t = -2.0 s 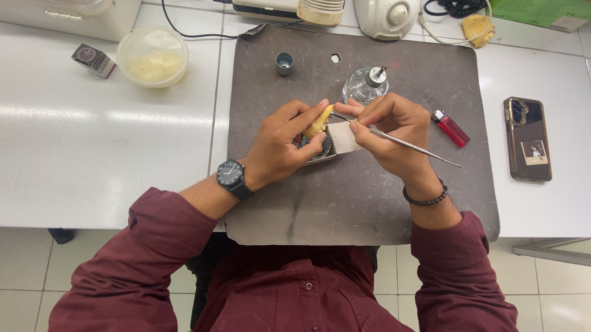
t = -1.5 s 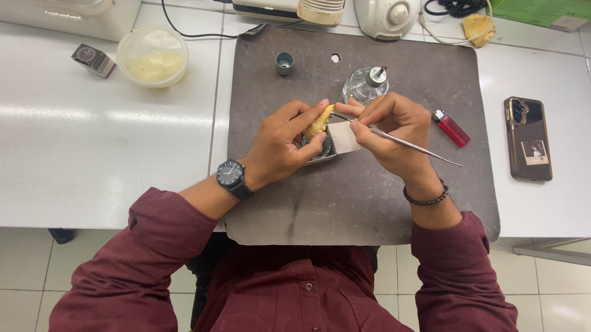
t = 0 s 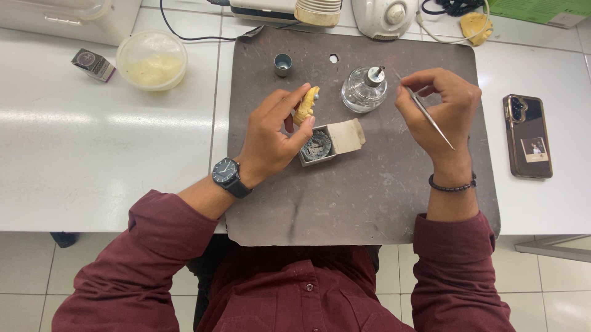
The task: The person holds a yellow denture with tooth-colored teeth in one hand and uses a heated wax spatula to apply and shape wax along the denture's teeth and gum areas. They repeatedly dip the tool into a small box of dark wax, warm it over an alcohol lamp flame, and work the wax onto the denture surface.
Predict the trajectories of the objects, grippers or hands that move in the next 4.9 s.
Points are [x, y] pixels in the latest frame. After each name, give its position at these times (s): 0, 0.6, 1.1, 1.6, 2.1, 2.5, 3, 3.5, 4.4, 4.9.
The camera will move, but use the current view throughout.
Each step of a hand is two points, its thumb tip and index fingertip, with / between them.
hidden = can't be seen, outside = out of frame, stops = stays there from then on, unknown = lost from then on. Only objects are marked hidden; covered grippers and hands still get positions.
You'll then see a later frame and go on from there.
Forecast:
yellow denture model: [306, 104] [307, 105] [309, 105] [301, 97] [303, 98] [304, 100] [306, 100] [313, 105] [321, 140] [321, 140]
metal wax spatula: [424, 110] [416, 108] [415, 105] [376, 151] [366, 156] [364, 156] [442, 99] [434, 106] [411, 138] [408, 141]
left hand: [311, 120]/[310, 85] [309, 120]/[310, 84] [305, 119]/[311, 85] [301, 112]/[301, 77] [303, 113]/[304, 78] [303, 115]/[306, 80] [305, 116]/[307, 82] [314, 123]/[314, 86] [327, 152]/[331, 126] [326, 151]/[331, 126]
right hand: [401, 87]/[405, 85] [395, 85]/[401, 83] [392, 83]/[401, 82] [341, 150]/[345, 143] [335, 150]/[344, 146] [334, 151]/[342, 147] [406, 72]/[415, 78] [393, 83]/[404, 86] [358, 127]/[375, 131] [356, 131]/[371, 134]

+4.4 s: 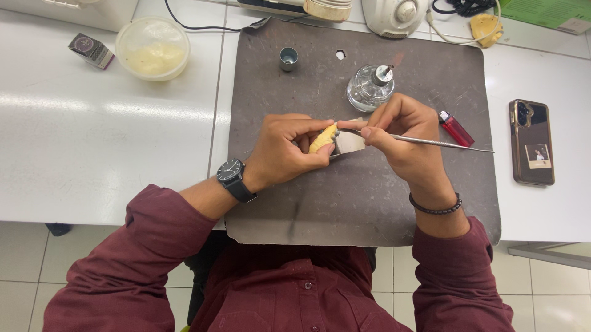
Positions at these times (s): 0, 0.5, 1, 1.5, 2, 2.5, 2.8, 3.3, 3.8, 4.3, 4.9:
yellow denture model: [323, 138] [323, 138] [323, 137] [323, 136] [320, 127] [299, 100] [294, 99] stops
metal wax spatula: [416, 140] [413, 142] [412, 143] [412, 142] [448, 117] [453, 105] [432, 102] [426, 102] [425, 102] [379, 148] [371, 148]
left hand: [329, 151]/[334, 125] [329, 150]/[334, 125] [329, 150]/[334, 125] [328, 149]/[334, 123] [324, 138]/[329, 113] [288, 96]/[310, 93] [280, 92]/[304, 93] stops
right hand: [362, 126]/[380, 131] [360, 131]/[375, 134] [359, 130]/[374, 133] [359, 128]/[374, 132] [406, 89]/[417, 93] [423, 73]/[434, 80] [415, 76]/[425, 86] [410, 78]/[421, 85] [408, 79]/[417, 82] [342, 142]/[352, 142] [341, 136]/[352, 137]

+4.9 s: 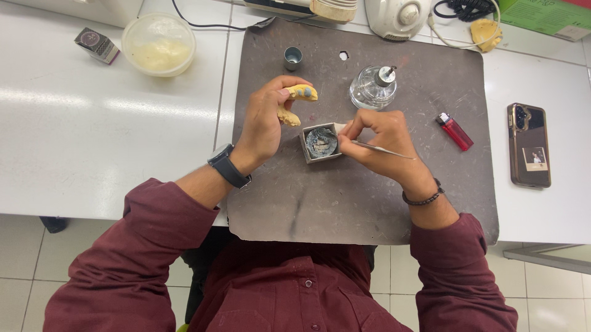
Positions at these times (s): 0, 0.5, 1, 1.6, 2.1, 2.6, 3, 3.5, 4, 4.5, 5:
yellow denture model: [296, 97] [320, 115] [317, 118] [317, 118] [316, 118] [316, 117] [316, 117] [313, 112] [300, 105] stops
metal wax spatula: [372, 148] [404, 139] [396, 142] [394, 143] [394, 142] [393, 143] [393, 143] [436, 125] [431, 107] [422, 107] [422, 107]
left hand: [282, 90]/[308, 90] [317, 113]/[332, 107] [323, 121]/[334, 108] [322, 121]/[333, 108] [321, 122]/[333, 108] [319, 120]/[332, 108] [319, 120]/[332, 107] [313, 113]/[328, 105] [294, 97]/[298, 94] [287, 99]/[295, 98] [283, 99]/[292, 98]
right hand: [342, 136]/[353, 137] [362, 121]/[376, 122] [354, 124]/[370, 128] [351, 124]/[367, 127] [353, 123]/[368, 127] [351, 124]/[366, 127] [351, 124]/[367, 128] [394, 94]/[407, 98] [414, 84]/[418, 87] [406, 83]/[414, 88] [406, 83]/[414, 89]

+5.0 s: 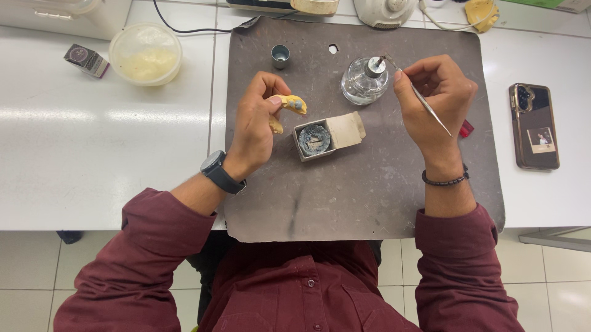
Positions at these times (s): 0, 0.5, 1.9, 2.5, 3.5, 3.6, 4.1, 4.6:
yellow denture model: [289, 105] [288, 105] [302, 102] [320, 118] stops
metal wax spatula: [418, 96] [418, 96] [412, 122] [410, 123] [407, 124] [407, 125] [409, 123] [423, 119]
left hand: [275, 99]/[284, 97] [273, 99]/[283, 96] [294, 104]/[307, 88] [324, 136]/[331, 98] [322, 137]/[331, 100] stops
right hand: [401, 72]/[409, 78] [397, 70]/[406, 74] [366, 111]/[374, 108] [374, 108]/[390, 113] [368, 110]/[383, 115] [367, 110]/[383, 115] [369, 109]/[385, 114] [382, 99]/[398, 103]

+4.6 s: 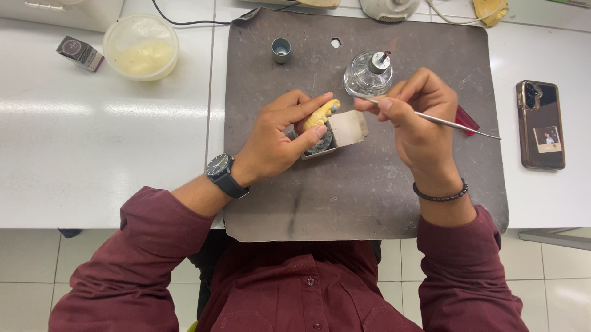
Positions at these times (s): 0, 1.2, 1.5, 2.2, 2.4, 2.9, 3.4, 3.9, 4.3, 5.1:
yellow denture model: [320, 114] [293, 102] [291, 104] [284, 122] [284, 122] [284, 122] stops
metal wax spatula: [427, 117] [409, 96] [407, 97] [407, 96] [407, 96] [409, 96] [558, 81] [550, 81] [551, 82] [445, 133]
left hand: [321, 130]/[331, 95] [281, 101]/[303, 94] [276, 103]/[303, 99] [263, 115]/[299, 118] [263, 117]/[299, 118] [264, 117]/[298, 119] [268, 115]/[299, 117] stops
right hand: [386, 96]/[401, 101] [395, 74]/[402, 78] [394, 77]/[400, 79] [394, 77]/[398, 79] [393, 77]/[398, 79] [394, 75]/[400, 78] [552, 44]/[555, 47] [550, 47]/[552, 50] [549, 47]/[553, 51] [409, 133]/[424, 129]

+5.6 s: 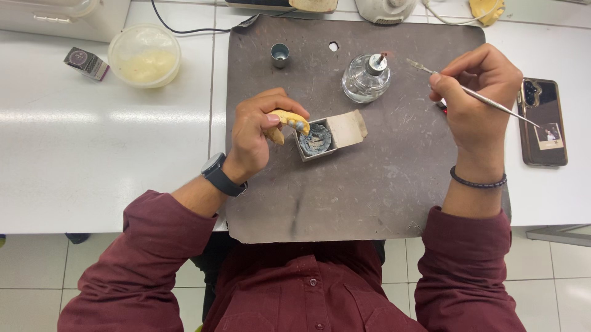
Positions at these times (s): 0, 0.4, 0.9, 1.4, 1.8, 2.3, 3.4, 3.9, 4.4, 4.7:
yellow denture model: [288, 121] [289, 114] [291, 112] [295, 112] [301, 112] [309, 119] stops
metal wax spatula: [472, 93] [443, 112] [372, 146] [367, 151] [401, 118] [392, 130] stops
left hand: [269, 117]/[301, 118] [272, 106]/[295, 105] [275, 104]/[291, 104] [282, 103]/[296, 103] [293, 95]/[304, 102] [305, 102]/[311, 110] [309, 106]/[312, 113] stops
right hand: [439, 69]/[451, 75] [401, 106]/[411, 101] [339, 142]/[351, 141] [338, 144]/[349, 141] [368, 108]/[373, 107] [351, 116]/[367, 119] [343, 122]/[361, 124] stops

